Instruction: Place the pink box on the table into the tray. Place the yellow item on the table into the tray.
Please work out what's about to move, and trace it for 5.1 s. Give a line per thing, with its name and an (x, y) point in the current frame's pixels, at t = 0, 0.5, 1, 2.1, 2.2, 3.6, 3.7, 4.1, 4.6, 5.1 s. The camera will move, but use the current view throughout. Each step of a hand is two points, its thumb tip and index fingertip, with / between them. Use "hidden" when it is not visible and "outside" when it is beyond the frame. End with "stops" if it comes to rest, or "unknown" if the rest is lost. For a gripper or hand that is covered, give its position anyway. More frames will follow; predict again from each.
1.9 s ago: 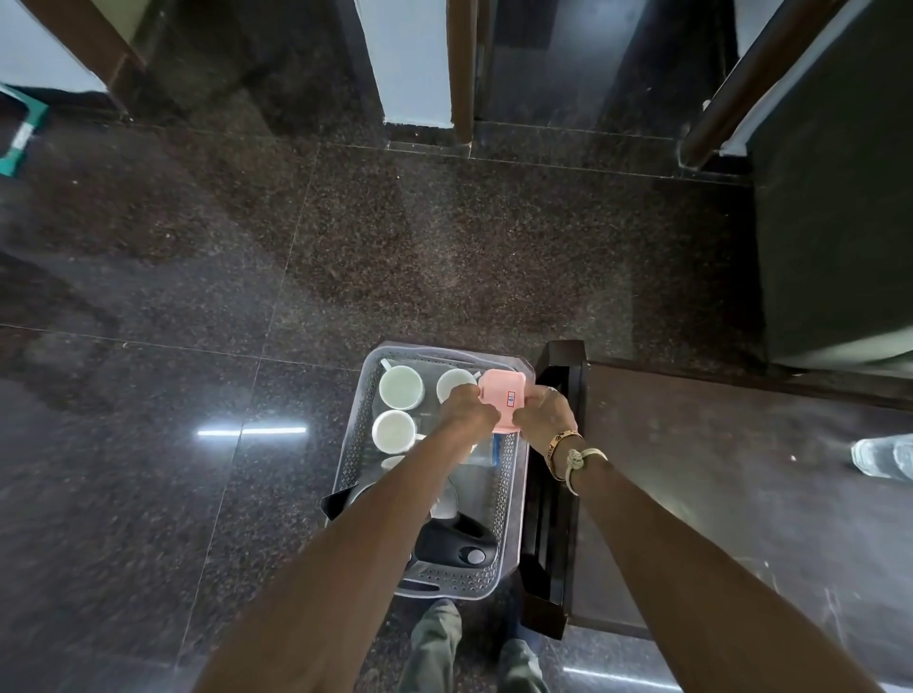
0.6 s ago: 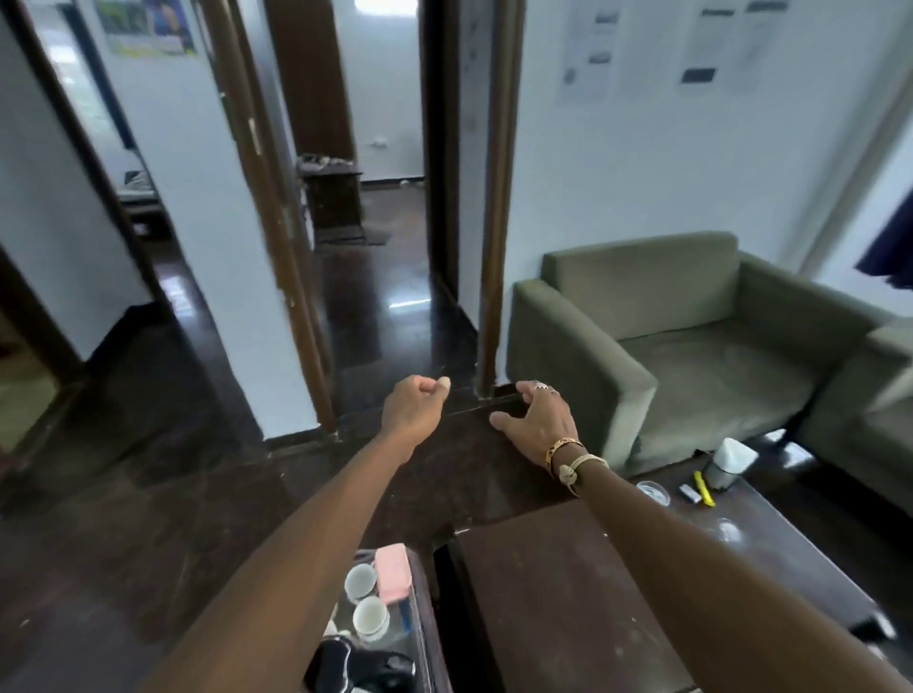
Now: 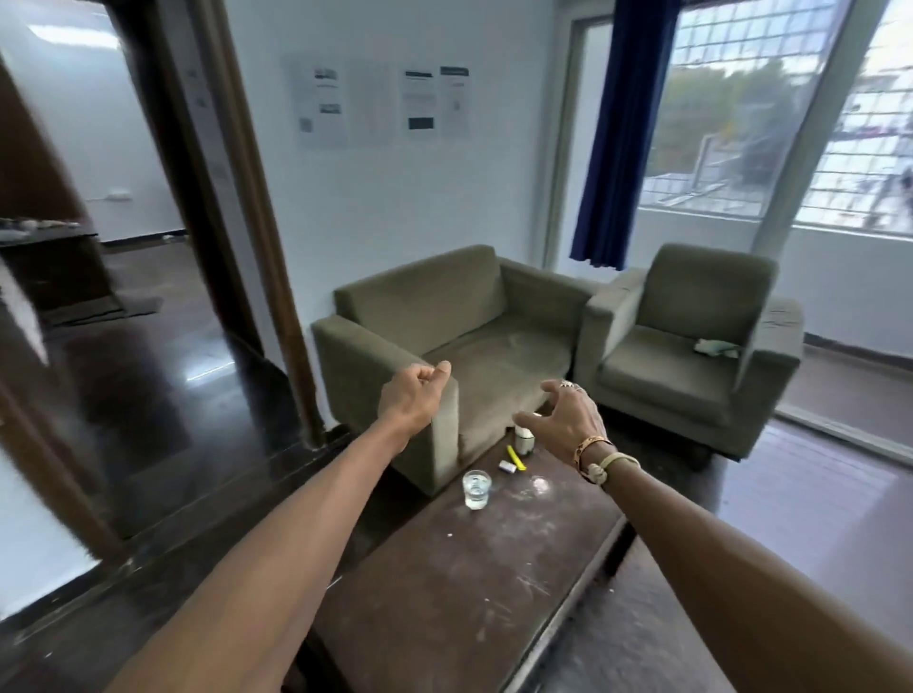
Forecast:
left hand: (447, 361)/(438, 381) (633, 325)/(619, 344) (742, 315)/(724, 332) (775, 304)/(761, 317) (755, 306)/(742, 318) (532, 330)/(530, 341) (521, 345)/(519, 357) (505, 370)/(502, 383) (501, 412)/(503, 422) (504, 450)/(507, 460)
right hand: (514, 416)/(540, 387) (693, 377)/(720, 355) (803, 361)/(843, 350) (826, 331)/(851, 324) (803, 329)/(829, 320) (556, 331)/(552, 321) (547, 344)/(543, 335) (524, 365)/(523, 357) (516, 416)/(515, 414) (518, 449)/(514, 450)

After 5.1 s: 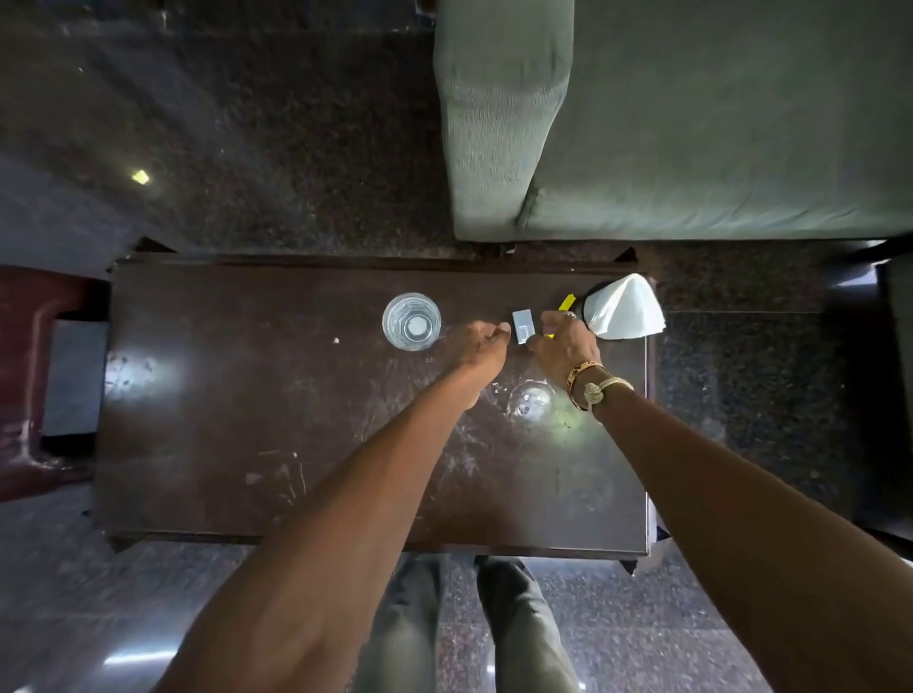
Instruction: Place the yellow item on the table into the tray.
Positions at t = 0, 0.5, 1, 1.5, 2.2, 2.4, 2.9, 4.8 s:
small pale grey packet: (524, 326) (522, 318) (519, 323) (482, 251) outside outside outside outside
left hand: (506, 320)/(502, 334) (506, 327)/(523, 326) (502, 330)/(513, 324) (463, 264)/(485, 256) outside outside outside outside
right hand: (533, 342)/(535, 331) (523, 332)/(520, 322) (525, 339)/(512, 331) (489, 275)/(477, 272) outside outside outside outside

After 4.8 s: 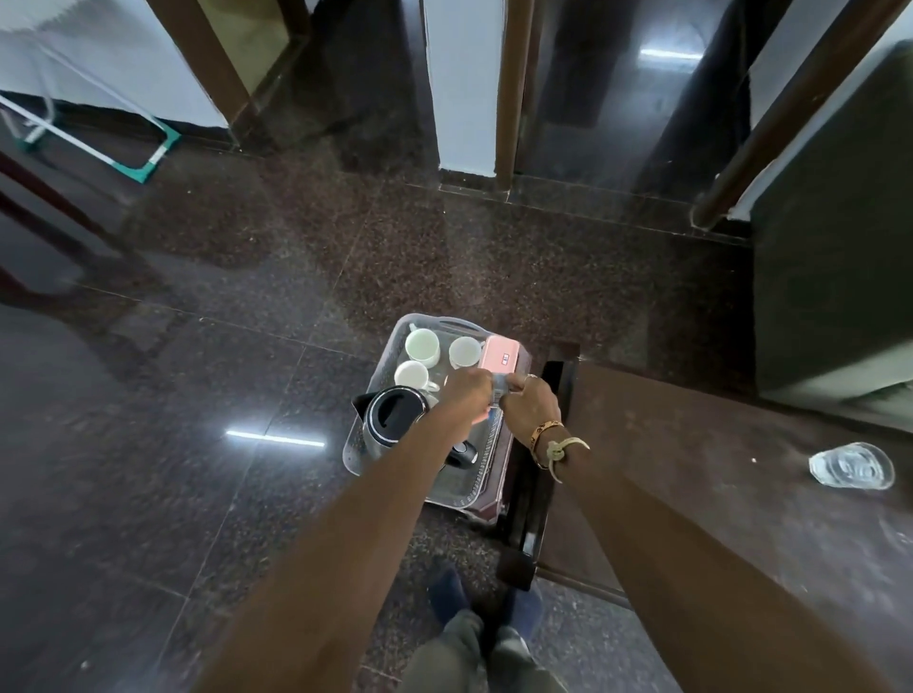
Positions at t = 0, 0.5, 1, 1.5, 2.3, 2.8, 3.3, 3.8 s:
left hand: (488, 379)/(492, 380) (491, 385)/(494, 385) (472, 396)/(474, 402) (471, 394)/(464, 400) (475, 403)/(474, 407) (478, 387)/(480, 393) (585, 351)/(586, 363) outside
right hand: (508, 401)/(494, 392) (510, 399)/(494, 385) (480, 408)/(472, 399) (479, 407)/(472, 400) (481, 414)/(468, 409) (488, 409)/(485, 413) (584, 378)/(588, 373) outside

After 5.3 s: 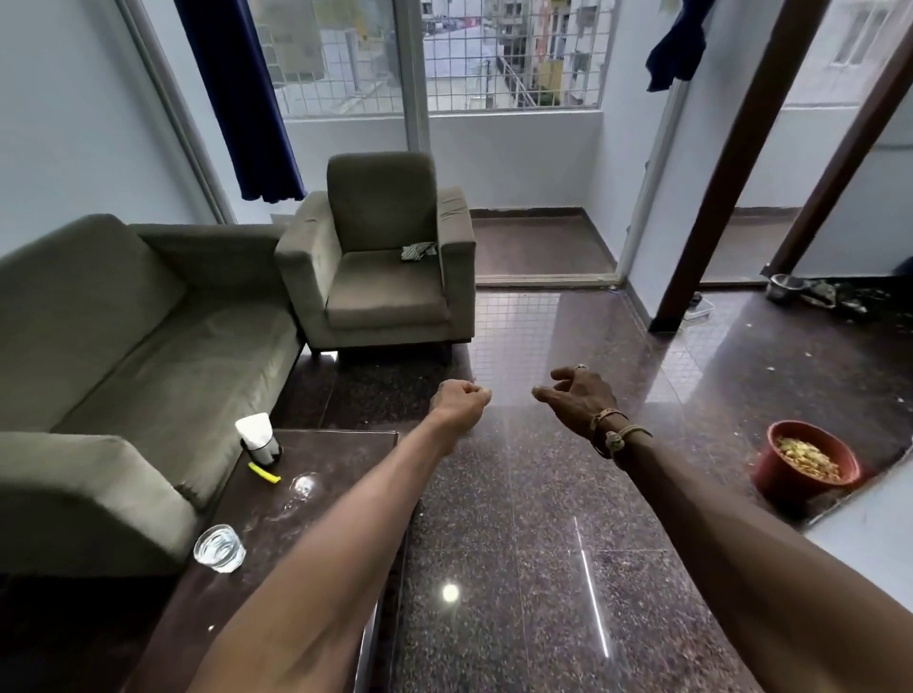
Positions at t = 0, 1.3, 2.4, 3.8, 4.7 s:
left hand: (489, 392)/(490, 407) (351, 305)/(353, 309) (215, 397)/(220, 395) (256, 491)/(261, 491) (258, 488)/(260, 482)
right hand: (532, 387)/(553, 375) (377, 289)/(389, 283) (241, 370)/(243, 368) (270, 466)/(273, 470) (271, 476)/(264, 484)

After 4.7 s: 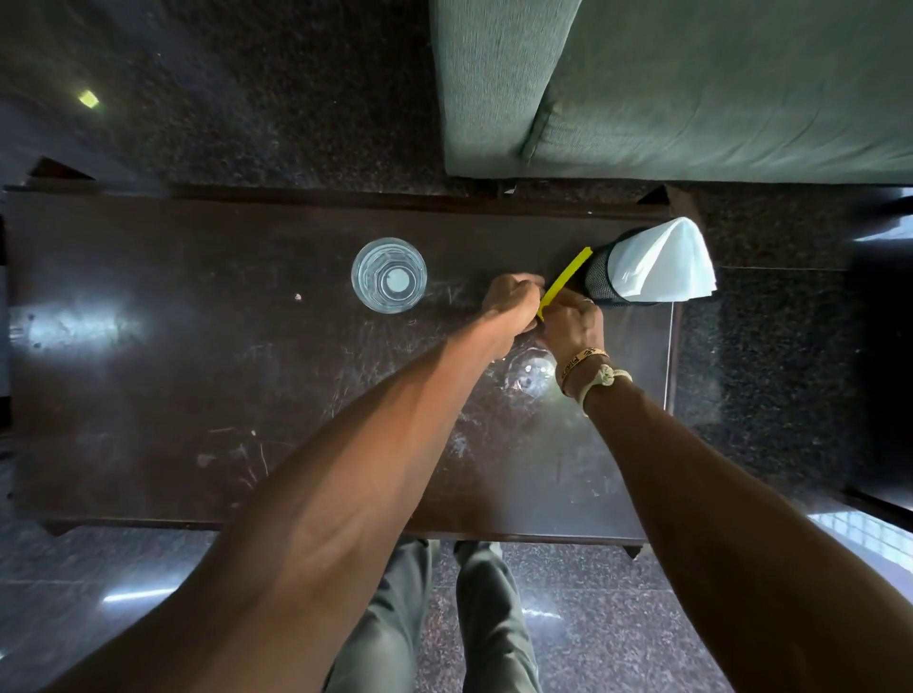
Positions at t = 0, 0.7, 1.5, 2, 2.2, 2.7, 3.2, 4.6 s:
long yellow strip: (564, 280) (512, 67) hidden hidden hidden hidden hidden hidden
left hand: (527, 293)/(545, 286) (459, 141)/(516, 108) unknown
right hand: (547, 320)/(530, 308) (495, 186)/(467, 137) unknown

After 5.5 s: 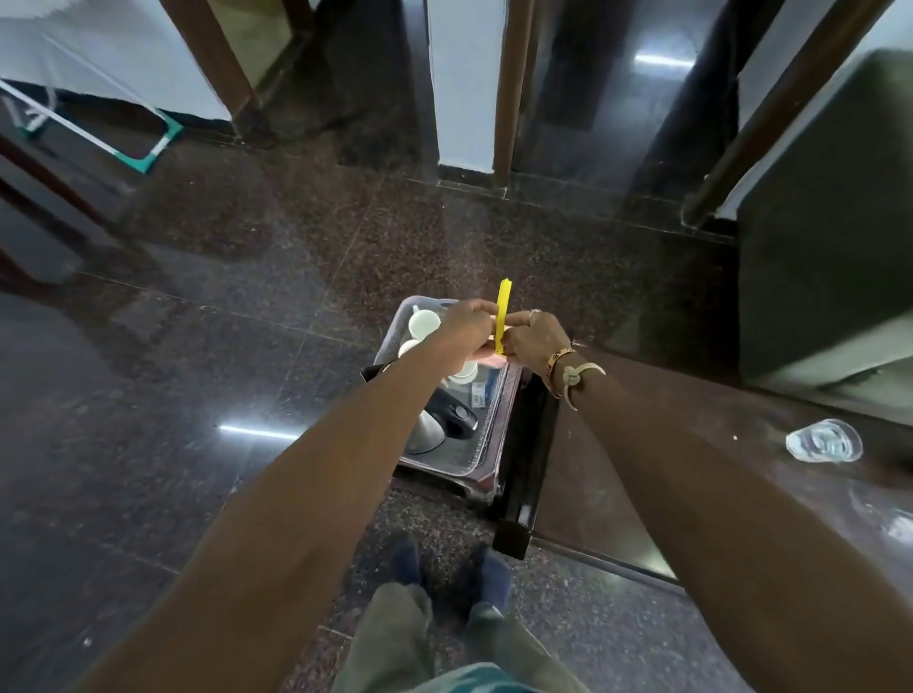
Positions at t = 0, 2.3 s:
long yellow strip: (501, 314) (480, 384)
left hand: (486, 327)/(501, 314) (479, 377)/(479, 384)
right hand: (500, 340)/(490, 339) (481, 391)/(483, 398)

